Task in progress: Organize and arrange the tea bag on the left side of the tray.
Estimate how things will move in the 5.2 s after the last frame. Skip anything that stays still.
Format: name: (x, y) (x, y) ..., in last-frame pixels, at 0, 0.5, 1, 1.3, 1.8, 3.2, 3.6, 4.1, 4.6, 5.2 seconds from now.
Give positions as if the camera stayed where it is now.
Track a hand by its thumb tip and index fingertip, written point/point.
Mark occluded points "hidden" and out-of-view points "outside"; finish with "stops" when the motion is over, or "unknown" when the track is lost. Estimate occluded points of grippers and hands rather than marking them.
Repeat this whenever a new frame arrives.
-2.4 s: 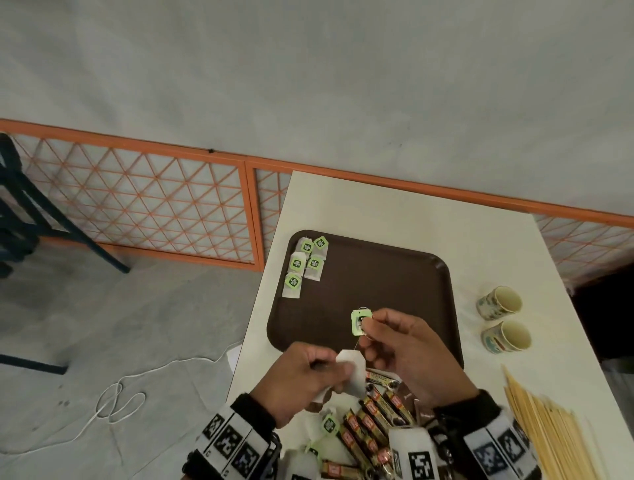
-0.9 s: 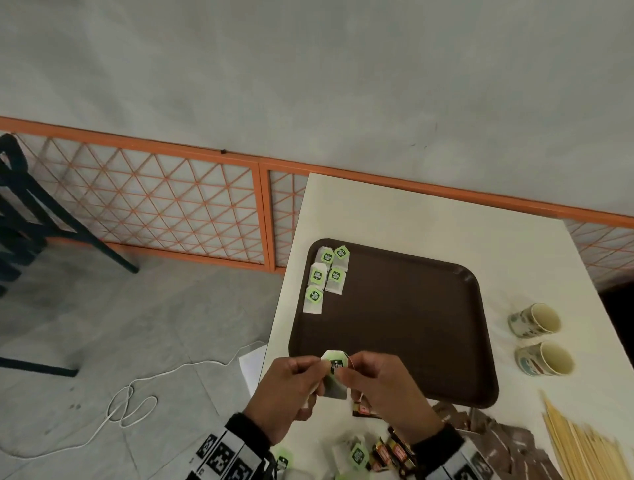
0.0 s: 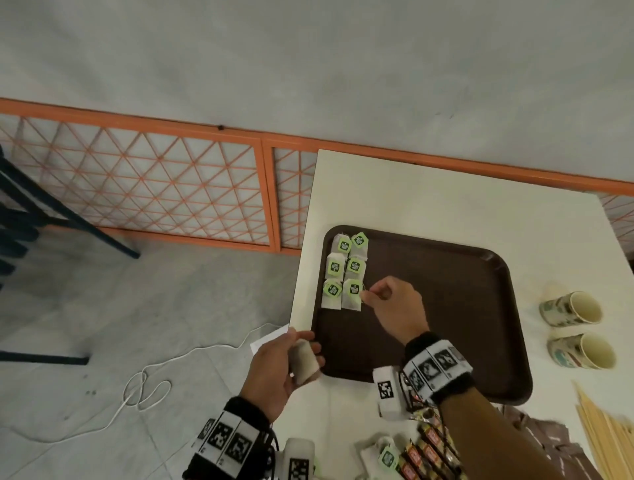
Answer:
white tea bag with green tag: (303, 362) (342, 367) (342, 368) (349, 379) (336, 317) (330, 316) stops
white tea bag with green tag: hidden hidden hidden hidden hidden hidden hidden hidden (382, 459) (377, 383)
white tea bag with green tag: hidden hidden hidden hidden hidden outside outside outside (358, 462) (339, 399)
left hand: (296, 333)/(315, 338) (326, 352)/(342, 338) (344, 366)/(363, 368) (346, 373)/(349, 368) (307, 335)/(302, 334) outside/(321, 453) outside (305, 467)/(307, 461) (366, 448)/(366, 445) (329, 383)/(343, 380)
right hand: (361, 293)/(370, 295) (344, 371)/(345, 368) (347, 412)/(341, 402) (353, 366)/(350, 362) (340, 315)/(341, 317) (376, 459)/(370, 437) outside outside/(369, 475) (381, 455)/(381, 427) (388, 373)/(385, 369)

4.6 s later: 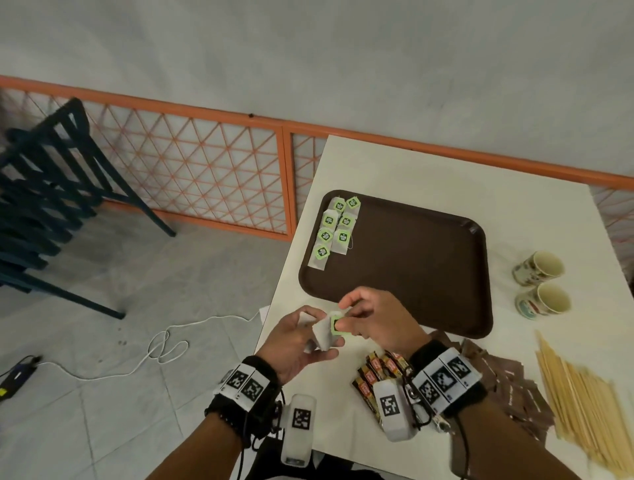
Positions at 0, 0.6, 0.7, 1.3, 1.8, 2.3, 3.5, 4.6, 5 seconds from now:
white tea bag with green tag: (335, 325) (340, 280) (327, 285) (332, 267) (333, 269) (334, 266) stops
white tea bag with green tag: (319, 332) (313, 298) (309, 296) (307, 278) (311, 268) (290, 265) (315, 274) (316, 265) (316, 265)
white tea bag with green tag: hidden hidden hidden hidden hidden (294, 270) (274, 282) (296, 287) (303, 265)
left hand: (327, 325)/(326, 319) (306, 283)/(318, 284) (308, 273)/(320, 280) (311, 269)/(311, 269) (322, 266)/(320, 262) (285, 248)/(298, 251) (269, 270)/(281, 267) (302, 273)/(321, 291) (303, 258)/(314, 264)
right hand: (335, 325)/(340, 310) (349, 273)/(349, 273) (336, 275)/(337, 273) (337, 253)/(334, 257) (335, 261)/(331, 264) (335, 261)/(343, 261) (317, 272)/(321, 271) (300, 287)/(301, 288) (312, 269)/(315, 269)

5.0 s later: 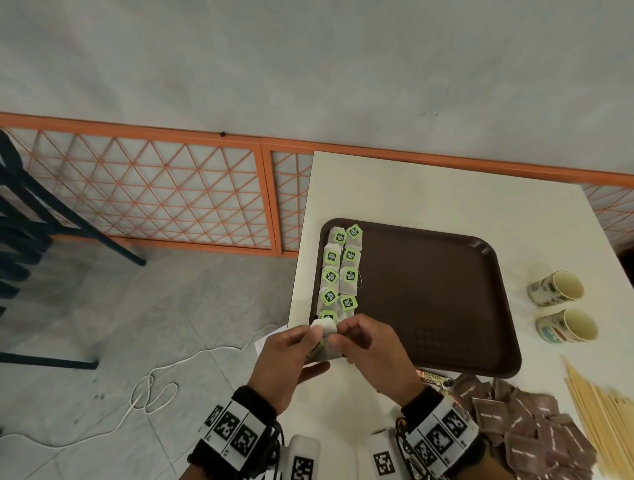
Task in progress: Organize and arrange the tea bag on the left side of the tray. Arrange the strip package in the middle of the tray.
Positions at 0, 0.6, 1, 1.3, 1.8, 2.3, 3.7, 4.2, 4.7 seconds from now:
white tea bag with green tag: (324, 338) (332, 355) (364, 323) (354, 321) (343, 329) stops
bunch of brown strip packets: hidden hidden hidden hidden hidden hidden hidden (422, 449) (435, 465)
left hand: (320, 328)/(333, 331) (334, 346)/(334, 355) (352, 334)/(344, 327) (350, 356)/(340, 336) (336, 342)/(330, 333) (335, 349)/(327, 334) (317, 306)/(315, 288) (404, 435)/(402, 423) (413, 479)/(428, 429)
right hand: (332, 338)/(336, 337) (339, 354)/(332, 361) (366, 324)/(366, 329) (356, 326)/(358, 328) (345, 336)/(358, 334) (346, 330)/(355, 334) (361, 253)/(367, 251) (463, 435)/(461, 435) (454, 468)/(437, 428)

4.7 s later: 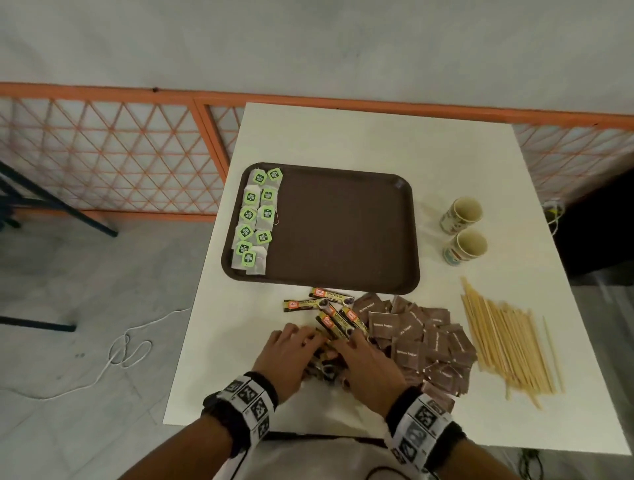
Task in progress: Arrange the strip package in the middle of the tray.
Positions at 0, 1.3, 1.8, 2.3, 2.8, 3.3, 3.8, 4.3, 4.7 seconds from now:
brown and gold strip packet: hidden (316, 302) (290, 288) (282, 233) (289, 215) (304, 185) (301, 179) stops
brown and gold strip packet: hidden hidden hidden hidden hidden hidden hidden (250, 205) (291, 196)
bunch of brown strip packets: (323, 364) (305, 315) (248, 263) (251, 236) (253, 222) (235, 240) (220, 219) (229, 208) (225, 221)
left hand: (303, 377)/(323, 338) (317, 303)/(325, 293) (276, 272)/(273, 279) (283, 238)/(279, 244) (281, 214)/(281, 219) (261, 243)/(260, 250) (236, 206)/(252, 229) (247, 193)/(259, 197) (246, 214)/(254, 224)
right hand: (341, 367)/(331, 336) (307, 317)/(304, 312) (283, 262)/(289, 254) (289, 247)/(282, 245) (303, 214)/(299, 210) (315, 177)/(315, 171) (302, 177)/(301, 173) (247, 228)/(260, 233) (307, 203)/(305, 204)

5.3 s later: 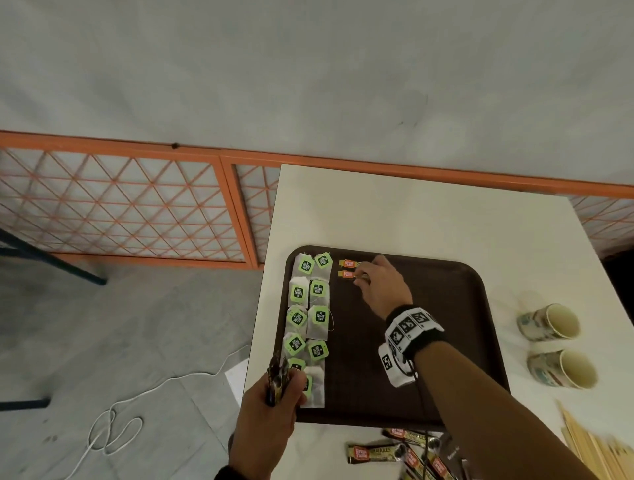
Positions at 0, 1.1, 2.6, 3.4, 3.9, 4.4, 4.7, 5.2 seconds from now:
brown and gold strip packet: hidden (316, 369) (361, 298) (348, 283) stops
brown and gold strip packet: hidden hidden hidden hidden (369, 374) (392, 375) (375, 335) (357, 309)
brown and gold strip packet: hidden hidden hidden hidden (335, 398) (329, 380) (301, 368) (295, 390)
bunch of brown strip packets: (277, 380) (294, 360) (266, 372) (269, 368) hidden hidden hidden hidden
left hand: (300, 372)/(302, 382) (310, 350)/(337, 345) (297, 370)/(299, 389) (294, 373)/(304, 381) (364, 395)/(385, 409) (365, 382)/(368, 375) (326, 360)/(328, 373) (317, 380)/(318, 395)
right hand: (357, 280)/(357, 274) (318, 415)/(327, 387) (385, 294)/(395, 296) (351, 283)/(352, 274) (380, 363)/(370, 362) (416, 382)/(408, 365) (389, 336)/(386, 331) (367, 311)/(363, 310)

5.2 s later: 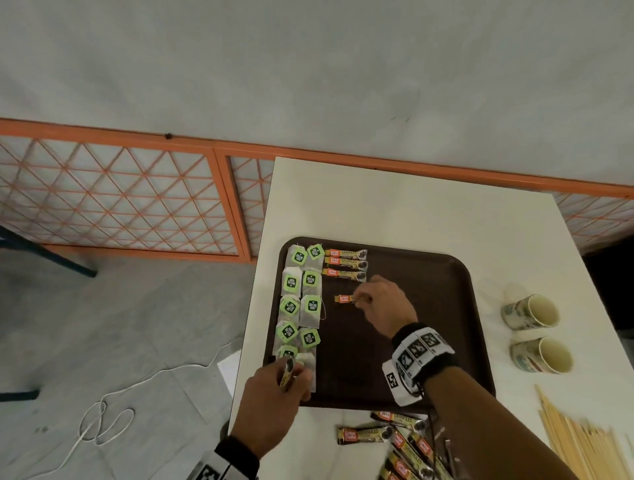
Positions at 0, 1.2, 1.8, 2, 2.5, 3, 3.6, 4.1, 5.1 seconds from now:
brown and gold strip packet: (349, 299) (343, 282) stops
brown and gold strip packet: (287, 374) (346, 375) (356, 317) (351, 297) (337, 295) stops
brown and gold strip packet: hidden hidden hidden hidden hidden hidden hidden (367, 400) (341, 308)
bunch of brown strip packets: hidden hidden hidden hidden hidden (372, 437) (379, 451) (352, 409) (278, 356)
left hand: (309, 364)/(310, 378) (353, 358)/(369, 389) (316, 351)/(310, 365) (307, 363)/(299, 380) (296, 367)/(290, 382) (357, 418)/(358, 421) (359, 453)/(360, 419) (353, 370)/(369, 388) (299, 350)/(305, 363)
right hand: (358, 301)/(354, 300) (360, 392)/(355, 360) (382, 311)/(378, 314) (375, 297)/(380, 300) (346, 300)/(341, 295) (395, 379)/(392, 380) (406, 452)/(407, 453) (377, 408)/(379, 405) (350, 313)/(347, 306)

